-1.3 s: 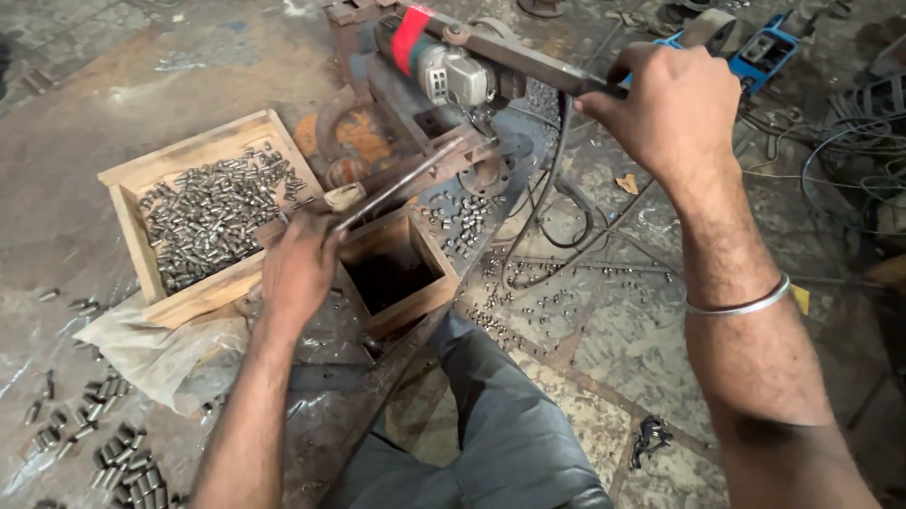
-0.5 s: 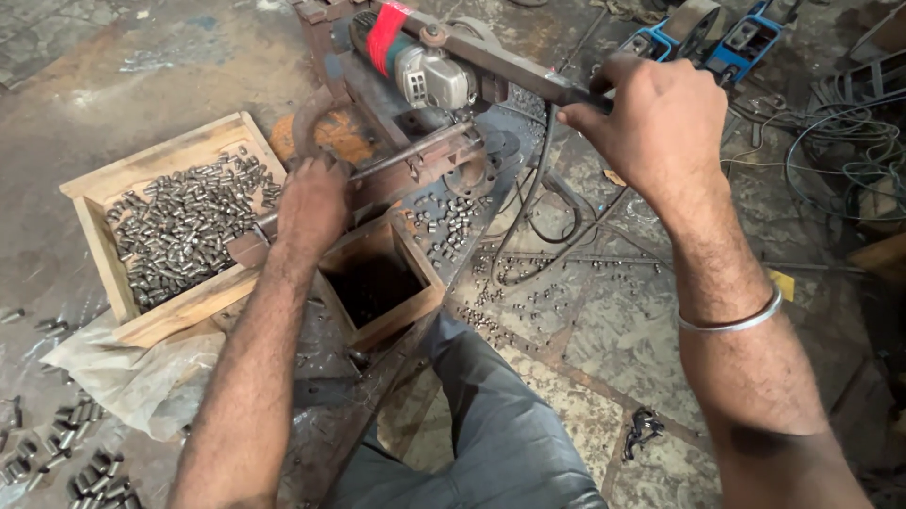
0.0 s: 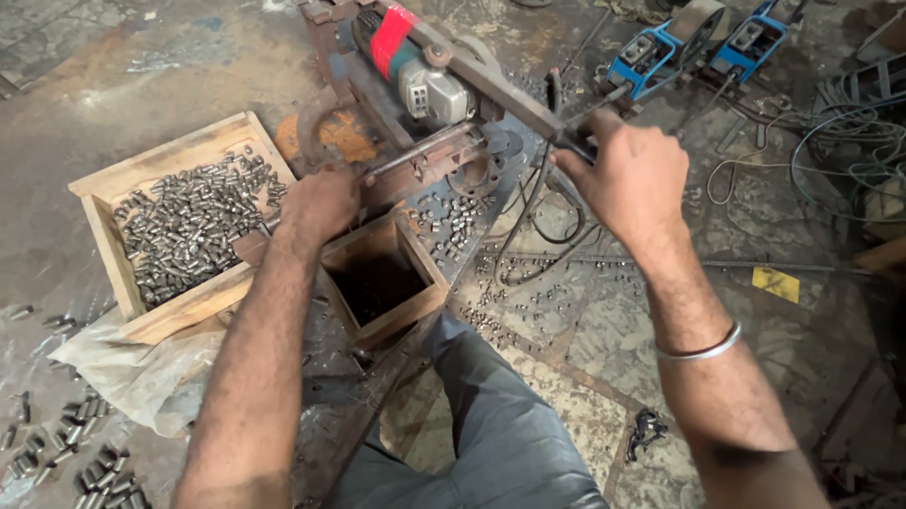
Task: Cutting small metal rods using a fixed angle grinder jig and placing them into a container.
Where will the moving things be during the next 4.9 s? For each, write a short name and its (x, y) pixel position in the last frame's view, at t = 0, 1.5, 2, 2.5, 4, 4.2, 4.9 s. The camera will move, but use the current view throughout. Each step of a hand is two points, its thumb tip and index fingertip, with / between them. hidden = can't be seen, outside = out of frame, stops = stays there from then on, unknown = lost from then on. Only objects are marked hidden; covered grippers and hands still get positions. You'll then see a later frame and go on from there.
long metal tube: (374, 174) (374, 176) (367, 175) (369, 172) (359, 178) stops
angle grinder with red tape and lever arm: (453, 76) (437, 88) stops
right hand: (552, 158)/(587, 138) (545, 394)/(577, 385) unknown

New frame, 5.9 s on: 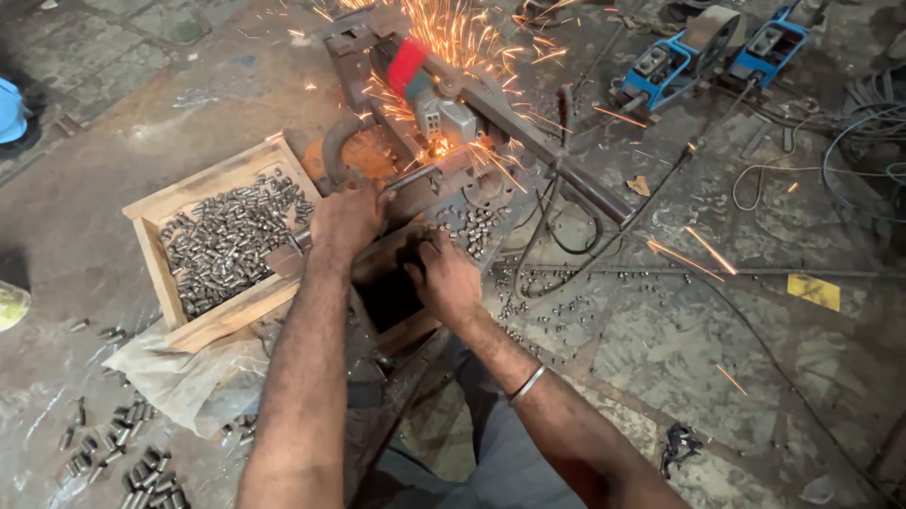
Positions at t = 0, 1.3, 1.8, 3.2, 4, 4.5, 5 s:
long metal tube: (388, 191) (389, 189) (394, 184) (394, 187) (391, 188) (385, 194) (181, 301)
angle grinder with red tape and lever arm: (462, 105) (459, 102) (456, 101) (458, 103) (469, 74) stops
left hand: (390, 193)/(373, 196) (392, 193)/(375, 192) (392, 193)/(376, 193) (397, 194)/(381, 190) (389, 200)/(375, 193) (359, 219)/(345, 208) (181, 305)/(179, 312)
right hand: (408, 269)/(420, 252) (564, 195)/(585, 166) (563, 194)/(585, 166) (570, 199)/(591, 170) (581, 90)/(632, 75) (590, 58)/(641, 43) (605, 63)/(622, 54)

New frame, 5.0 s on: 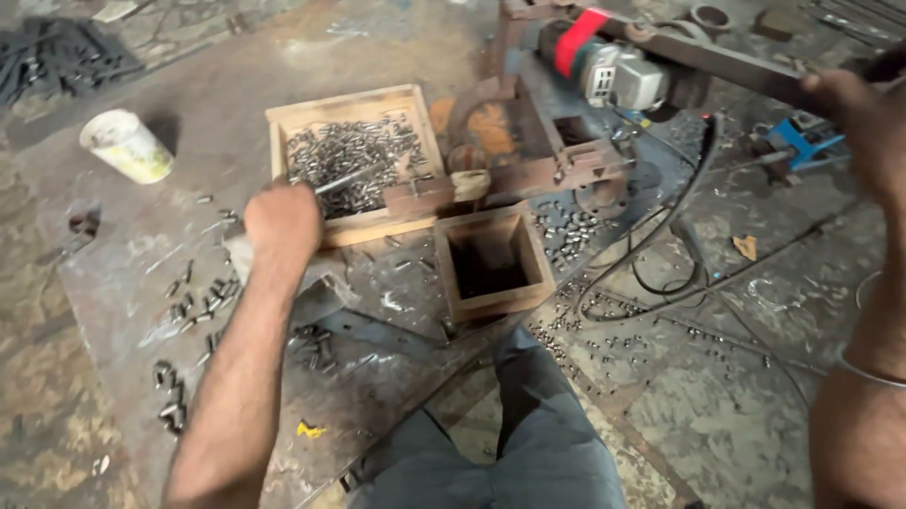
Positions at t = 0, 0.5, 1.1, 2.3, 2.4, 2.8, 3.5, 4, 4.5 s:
long metal tube: (309, 195) (293, 178) (490, 262) (616, 285) (620, 296) (415, 210) (426, 230) (435, 238) (435, 238)
angle grinder with red tape and lever arm: (646, 61) (652, 64) (665, 61) (683, 60) (680, 64) (654, 66) (648, 68) (646, 74) (657, 65)
left hand: (309, 199)/(303, 204) (300, 187)/(290, 184) (453, 287)/(459, 276) (603, 286)/(603, 287) (593, 311)/(596, 309) (428, 258)/(427, 256) (435, 254)/(430, 242) (489, 242)/(491, 227) (501, 274)/(502, 276)
right hand: (826, 89)/(849, 84) (806, 97)/(797, 108) (834, 99)/outside (819, 102)/(895, 104) (821, 102)/(900, 104) (837, 122)/(890, 110) (841, 91)/(838, 113) (836, 102)/(866, 95) (821, 108)/(892, 98)

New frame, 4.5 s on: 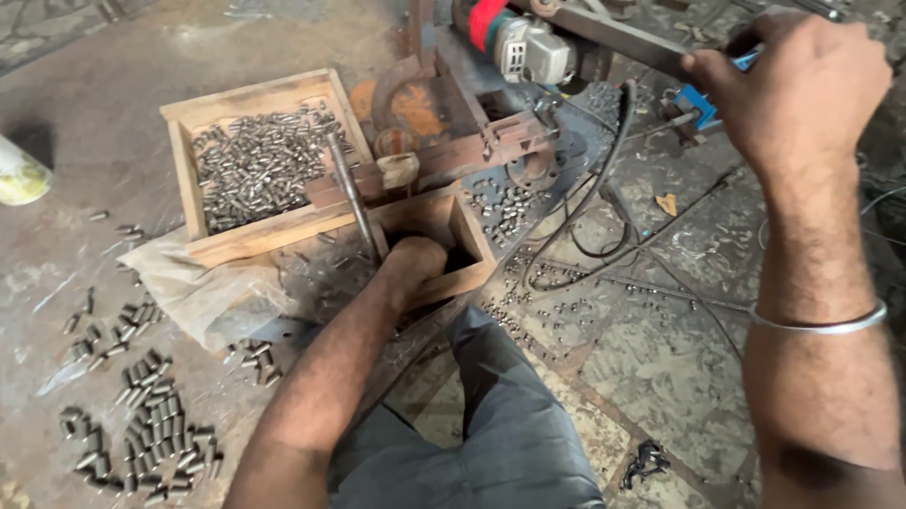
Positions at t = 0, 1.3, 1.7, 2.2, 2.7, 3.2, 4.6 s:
long metal tube: (362, 226) (362, 226) (362, 226) (362, 226) (362, 226) (362, 226) (461, 139)
angle grinder with red tape and lever arm: (552, 35) (543, 41) (544, 42) (546, 47) (543, 46) (549, 39) (577, 48)
left hand: (438, 260)/(439, 262) (320, 89)/(305, 108) (337, 109)/(313, 132) (345, 118)/(329, 143) (327, 125)/(315, 144) (324, 207)/(321, 212) (426, 155)/(417, 135)
right hand: (696, 69)/(750, 56) (684, 86)/(728, 73) (679, 87)/(725, 81) (675, 88)/(724, 84) (676, 89)/(731, 75) (678, 87)/(740, 79) (663, 110)/(728, 95)

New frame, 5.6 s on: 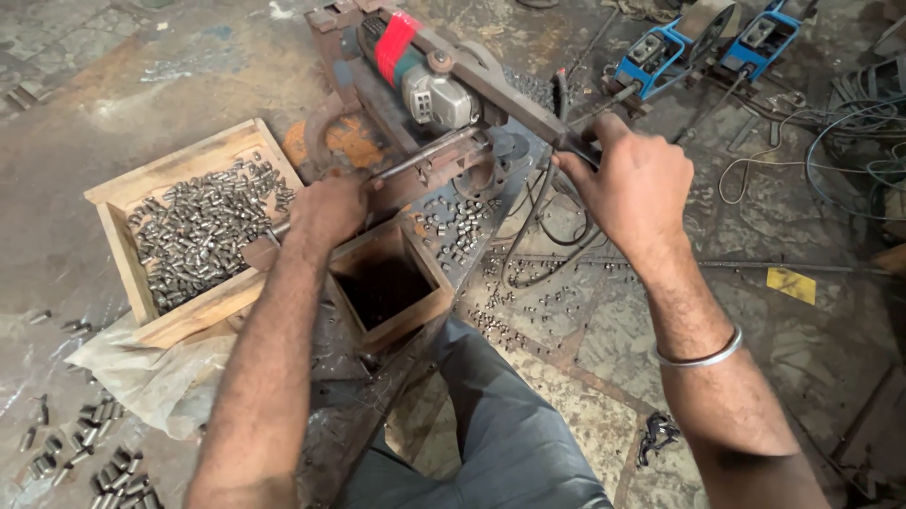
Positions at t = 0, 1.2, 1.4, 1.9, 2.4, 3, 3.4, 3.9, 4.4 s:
angle grinder with red tape and lever arm: (456, 82) (432, 84) (433, 84) (436, 85) (438, 87) stops
right hand: (554, 160)/(595, 143) (542, 170)/(575, 152) (542, 171)/(576, 155) (545, 175)/(580, 158) (545, 177)/(579, 159) (544, 178)/(580, 165) stops

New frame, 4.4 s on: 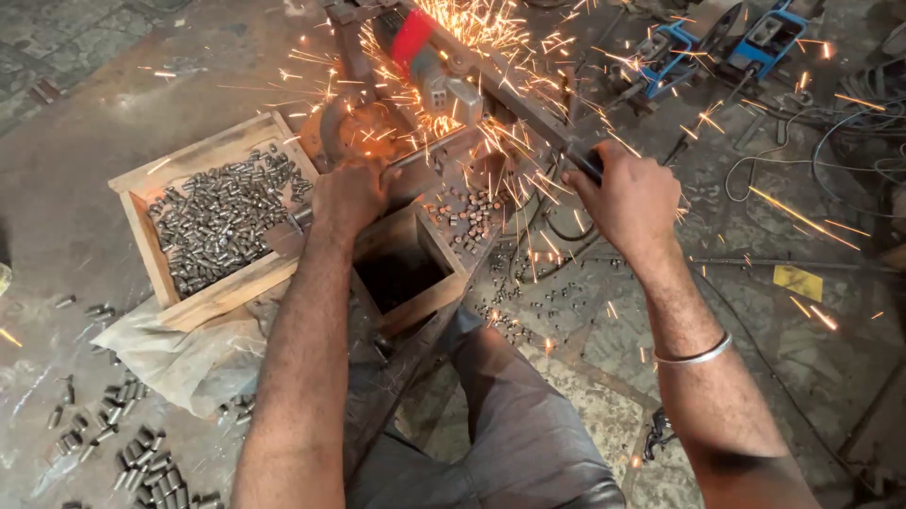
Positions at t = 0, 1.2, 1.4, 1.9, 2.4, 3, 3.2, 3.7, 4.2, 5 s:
long metal tube: (388, 171) (387, 170) (384, 169) (209, 257) (129, 251) (360, 273) (396, 290) (442, 227) (468, 205) (315, 253)
angle grinder with red tape and lever arm: (466, 81) (483, 44) (475, 48) (462, 52) (477, 52) (458, 59) (468, 57) (475, 50) (480, 52) (453, 60)
left hand: (399, 174)/(381, 172) (383, 180)/(370, 174) (375, 180)/(364, 175) (203, 274)/(184, 282) (138, 253)/(134, 254) (323, 313)/(319, 287) (360, 319)/(363, 295) (434, 253)/(443, 265) (473, 208)/(476, 207) (332, 293)/(337, 285)
right hand: (564, 178)/(596, 165) (596, 73)/(654, 50) (588, 79)/(648, 58) (604, 76)/(651, 55) (616, 65)/(638, 70) (589, 77)/(642, 52) (594, 76)/(646, 54) (591, 79)/(641, 67) (586, 86)/(637, 74) (575, 90)/(621, 74)

